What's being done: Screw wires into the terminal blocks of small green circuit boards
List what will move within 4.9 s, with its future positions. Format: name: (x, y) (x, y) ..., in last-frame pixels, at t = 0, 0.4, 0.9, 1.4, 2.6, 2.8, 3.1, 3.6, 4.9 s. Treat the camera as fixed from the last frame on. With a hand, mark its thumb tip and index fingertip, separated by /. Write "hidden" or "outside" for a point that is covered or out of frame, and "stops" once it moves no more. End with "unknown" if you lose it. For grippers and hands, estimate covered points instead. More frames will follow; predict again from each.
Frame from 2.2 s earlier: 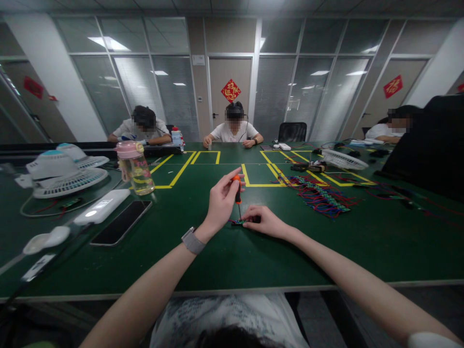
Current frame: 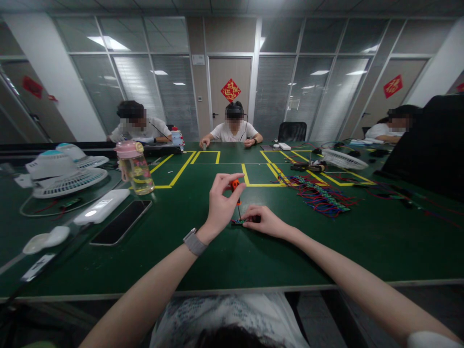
left hand: (244, 185)/(244, 175) (241, 182)/(243, 174) (241, 183)/(242, 174) (242, 184)/(244, 173) (237, 180)/(243, 171) (236, 180)/(240, 169) (235, 180)/(240, 170) (241, 183)/(243, 174) (235, 181)/(241, 169)

